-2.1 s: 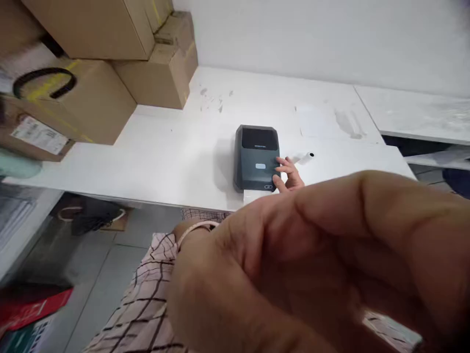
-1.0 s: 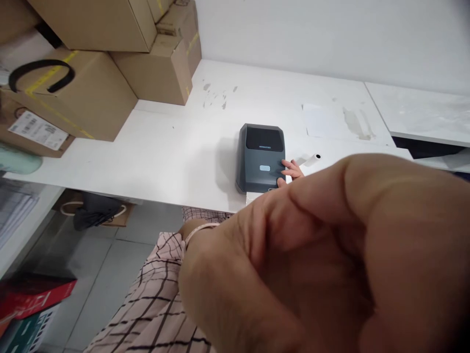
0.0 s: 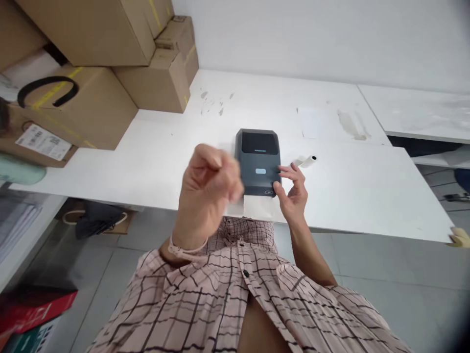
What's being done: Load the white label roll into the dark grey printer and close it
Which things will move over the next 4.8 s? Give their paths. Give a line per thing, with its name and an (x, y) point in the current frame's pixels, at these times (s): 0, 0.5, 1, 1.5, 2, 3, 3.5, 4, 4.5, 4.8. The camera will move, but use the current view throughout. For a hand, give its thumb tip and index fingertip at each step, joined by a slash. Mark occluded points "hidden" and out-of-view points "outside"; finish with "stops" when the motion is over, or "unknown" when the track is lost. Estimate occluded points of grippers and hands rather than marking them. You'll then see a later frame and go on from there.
dark grey label printer: (258, 162) (258, 162) (258, 162) (259, 162) (258, 141) (257, 136) (255, 141) (253, 139) (257, 141) (258, 137)
large white label roll: hidden hidden hidden hidden (254, 156) (254, 154) (352, 171) (338, 168) stops
small white label roll: (311, 160) (311, 160) (311, 160) (311, 160) (311, 160) (311, 160) (311, 160) (311, 160) (306, 155) (267, 160)

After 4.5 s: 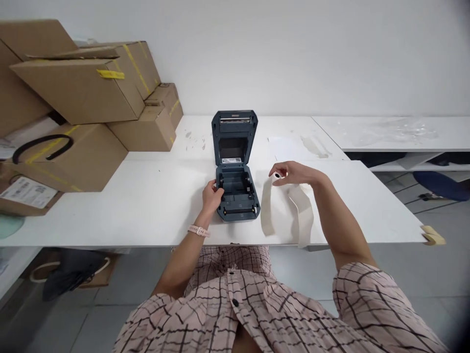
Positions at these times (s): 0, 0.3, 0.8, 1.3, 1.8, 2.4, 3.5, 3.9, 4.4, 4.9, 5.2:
dark grey label printer: (236, 169) (236, 166) (235, 164) (235, 165) (235, 166) (234, 166) (234, 168) (235, 171) (237, 188) stops
small white label roll: (276, 177) (242, 185) (232, 179) (246, 183) (232, 189) stops
left hand: (221, 190)/(219, 181) (222, 189)/(219, 180) (225, 187)/(220, 180) (221, 189)/(218, 180) (224, 188)/(220, 178) (226, 186)/(219, 178) (235, 203)/(220, 189) (234, 216)/(219, 196) (222, 200)/(214, 192) (229, 206)/(217, 193) (241, 225)/(239, 237)
right hand: (272, 185)/(269, 179) (243, 193)/(241, 187) (233, 183)/(226, 179) (248, 188)/(235, 175) (234, 191)/(230, 188) (236, 220)/(230, 209) (263, 158)/(259, 140) (256, 104)/(238, 115) (251, 197)/(257, 179) (250, 198)/(258, 182) (250, 196)/(255, 182)

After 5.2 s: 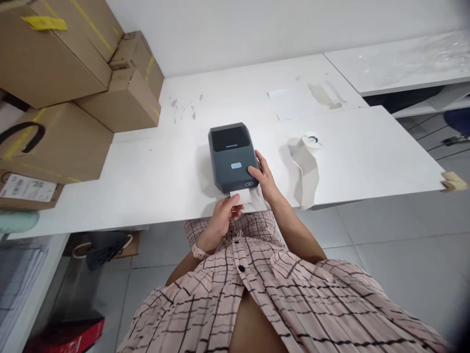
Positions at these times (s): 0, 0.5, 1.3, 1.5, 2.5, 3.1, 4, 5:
dark grey label printer: (234, 158) (232, 159) (227, 139) (227, 136) stops
large white label roll: (311, 144) (311, 144) (311, 144) (311, 144) (311, 144) (311, 144) (285, 129) (230, 153)
small white label roll: (231, 159) (231, 159) (231, 159) (231, 159) (271, 134) (266, 140) stops
left hand: (240, 197)/(241, 209) (222, 195)/(224, 205) (216, 148)/(203, 135) (223, 159)/(212, 143) (218, 161)/(208, 142) stops
right hand: (248, 166)/(254, 150) (233, 178)/(231, 154) (252, 96)/(254, 70) (236, 97)/(240, 73) (275, 144)/(261, 136) (271, 147)/(262, 137) (275, 147)/(269, 134) (228, 190)/(223, 178)

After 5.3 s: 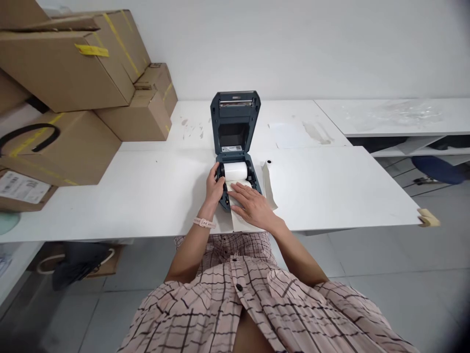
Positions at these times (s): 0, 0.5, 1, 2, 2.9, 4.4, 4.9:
dark grey label printer: (235, 155) (235, 155) (236, 156) (238, 177) (240, 176) (236, 157) (234, 154)
right hand: (231, 206)/(227, 193) (229, 207)/(226, 194) (264, 95)/(257, 87) (252, 189)/(258, 173) (254, 190)/(260, 170) (253, 125)/(262, 104) (234, 178)/(221, 157)

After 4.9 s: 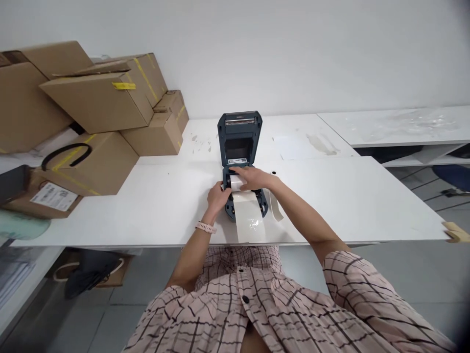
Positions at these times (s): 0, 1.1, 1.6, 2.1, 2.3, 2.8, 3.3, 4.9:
large white label roll: (239, 181) (299, 178) stops
small white label roll: (273, 175) (273, 175) (273, 175) (268, 174) (242, 183) (239, 189) stops
left hand: (228, 189)/(227, 185) (226, 189)/(227, 185) (227, 189)/(227, 184) (227, 189)/(228, 184) (228, 189)/(228, 184) (230, 189)/(228, 182) (235, 186)/(229, 181) (226, 210)/(221, 202)
right hand: (240, 189)/(228, 168) (297, 185)/(307, 161) (277, 182)/(279, 164) (262, 175)/(262, 157) (241, 187)/(232, 173) (244, 198)/(237, 197) (244, 216)/(239, 208) (270, 116)/(251, 118)

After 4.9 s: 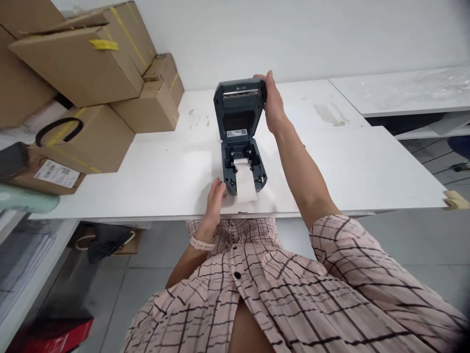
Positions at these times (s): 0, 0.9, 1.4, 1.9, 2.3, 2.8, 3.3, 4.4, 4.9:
dark grey label printer: (240, 140) (243, 160) (243, 164) (242, 158) (244, 151) (239, 137) stops
small white label roll: (241, 163) (241, 163) (241, 163) (241, 163) (241, 163) (241, 163) (239, 162) (270, 145) (270, 145)
left hand: (224, 182)/(220, 176) (237, 173)/(229, 166) (251, 193)/(245, 200) (222, 177)/(220, 169) (216, 144)/(215, 131) (233, 161)/(224, 146) (227, 163)/(222, 143) (227, 162)/(224, 145) (229, 159)/(223, 145)
right hand: (271, 73)/(250, 80) (257, 166)/(261, 152) (257, 166)/(262, 149) (244, 176)/(243, 165) (280, 145)/(271, 130) (247, 121)/(245, 108) (242, 163)/(235, 164) (285, 135)/(278, 130) (288, 158)/(285, 146)

